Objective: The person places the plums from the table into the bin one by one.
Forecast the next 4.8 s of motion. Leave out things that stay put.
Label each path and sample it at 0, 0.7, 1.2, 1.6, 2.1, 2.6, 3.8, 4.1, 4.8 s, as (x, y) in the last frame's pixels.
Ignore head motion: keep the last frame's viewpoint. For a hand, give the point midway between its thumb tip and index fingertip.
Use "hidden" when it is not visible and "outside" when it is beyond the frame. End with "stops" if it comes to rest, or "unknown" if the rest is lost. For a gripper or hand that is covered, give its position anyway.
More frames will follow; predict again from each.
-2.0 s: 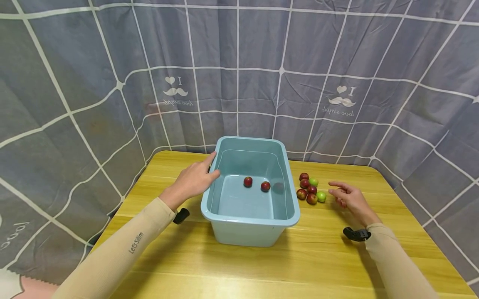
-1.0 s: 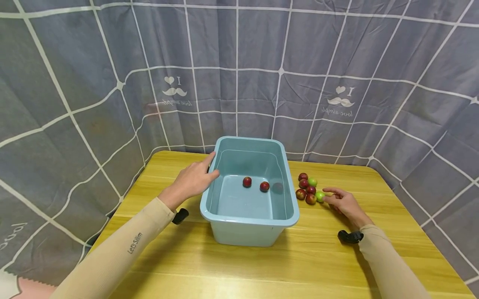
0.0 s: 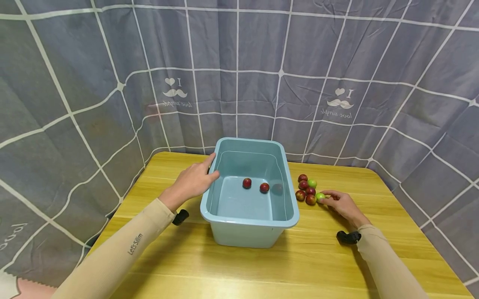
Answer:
green plum: (320, 198) (324, 193) (325, 184) (322, 175) (317, 167) (314, 159) (293, 138) (288, 134) (274, 130)
right hand: (318, 196) (323, 192) (325, 182) (320, 175) (315, 167) (312, 159) (291, 137) (286, 134) (271, 129)

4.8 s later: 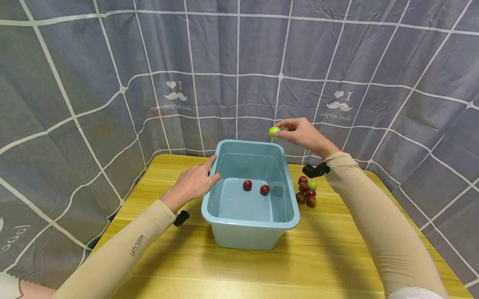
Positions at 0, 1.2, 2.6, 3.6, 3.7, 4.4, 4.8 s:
green plum: (274, 133) (255, 141) (263, 180) stops
right hand: (271, 132) (252, 142) (262, 145) (289, 151) (293, 152) (308, 162) (314, 169)

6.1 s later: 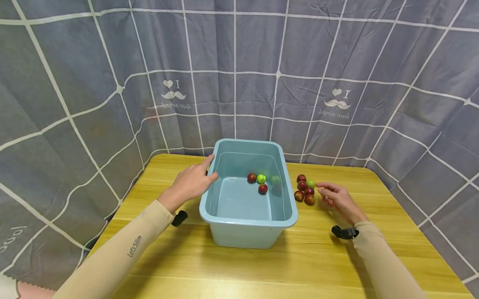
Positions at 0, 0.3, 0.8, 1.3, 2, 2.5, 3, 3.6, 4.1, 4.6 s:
red plum: (309, 199) (309, 199) (309, 199) (309, 199) (309, 200) (310, 200) (310, 200) (312, 197) (313, 191) (313, 184)
right hand: (315, 188) (315, 191) (312, 193) (310, 196) (309, 199) (309, 199) (310, 198) (311, 196) (313, 191) (313, 184)

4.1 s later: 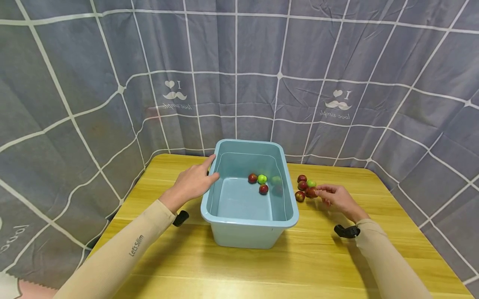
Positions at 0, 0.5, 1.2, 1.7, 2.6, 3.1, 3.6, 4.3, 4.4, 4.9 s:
red plum: (314, 192) (314, 185) (313, 177) (312, 169) (302, 154) (292, 147) (279, 142) (262, 142) (260, 143) (254, 148)
right hand: (314, 191) (314, 185) (314, 177) (313, 168) (303, 153) (292, 146) (279, 141) (260, 140) (258, 140) (251, 147)

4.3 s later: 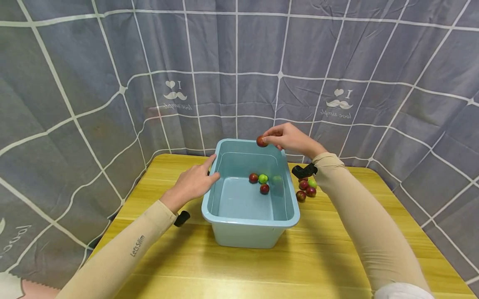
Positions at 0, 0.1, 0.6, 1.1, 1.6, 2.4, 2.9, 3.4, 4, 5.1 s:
red plum: (262, 141) (260, 142) (255, 147) (255, 160) (255, 187) stops
right hand: (260, 139) (258, 140) (252, 146) (253, 148) (257, 147) (276, 146) (293, 151) (303, 159) (308, 172) (306, 191)

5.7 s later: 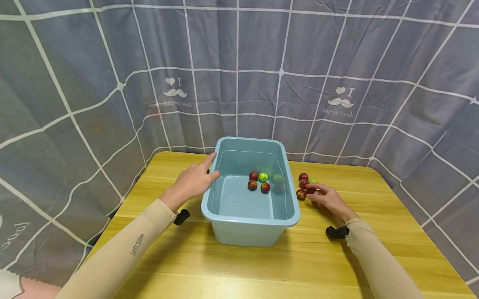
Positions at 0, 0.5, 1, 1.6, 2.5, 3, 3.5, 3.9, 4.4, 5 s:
red-yellow plum: (301, 194) (301, 194) (301, 194) (302, 195) (305, 184) (306, 175) (305, 165) (299, 155) (288, 146) (271, 141)
right hand: (305, 192) (302, 192) (300, 194) (302, 194) (305, 186) (306, 175) (305, 165) (299, 155) (286, 146) (270, 139)

